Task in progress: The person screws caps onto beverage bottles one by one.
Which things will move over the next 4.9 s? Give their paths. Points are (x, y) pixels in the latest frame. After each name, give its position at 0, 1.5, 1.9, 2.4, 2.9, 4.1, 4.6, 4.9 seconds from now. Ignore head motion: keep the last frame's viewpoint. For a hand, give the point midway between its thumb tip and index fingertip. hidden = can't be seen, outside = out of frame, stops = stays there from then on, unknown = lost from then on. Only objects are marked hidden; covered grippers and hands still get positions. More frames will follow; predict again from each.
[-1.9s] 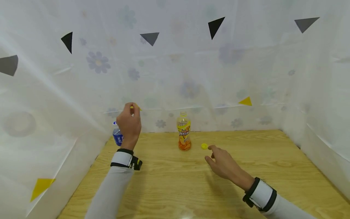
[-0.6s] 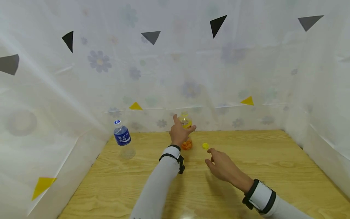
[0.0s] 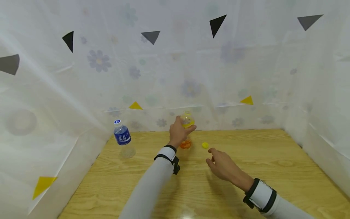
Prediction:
yellow-labeled bottle of orange drink: (186, 131) (186, 149) stops
yellow bottle cap: (205, 145) (205, 145) (205, 145) hidden hidden (206, 149) (208, 151) (207, 152)
left hand: (191, 122) (192, 142) stops
right hand: (209, 157) (208, 135) (204, 119) (204, 137) (207, 144) (205, 148) (207, 153) (207, 154)

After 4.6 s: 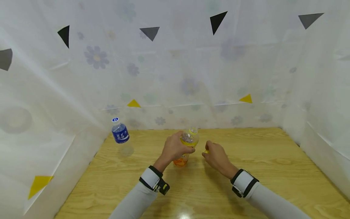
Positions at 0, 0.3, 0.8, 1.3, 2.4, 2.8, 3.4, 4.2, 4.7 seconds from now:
yellow bottle cap: (207, 150) (207, 151) (207, 139) (200, 126) (197, 131) stops
right hand: (206, 152) (206, 152) (207, 139) (200, 126) (198, 131) (200, 131) (197, 131) stops

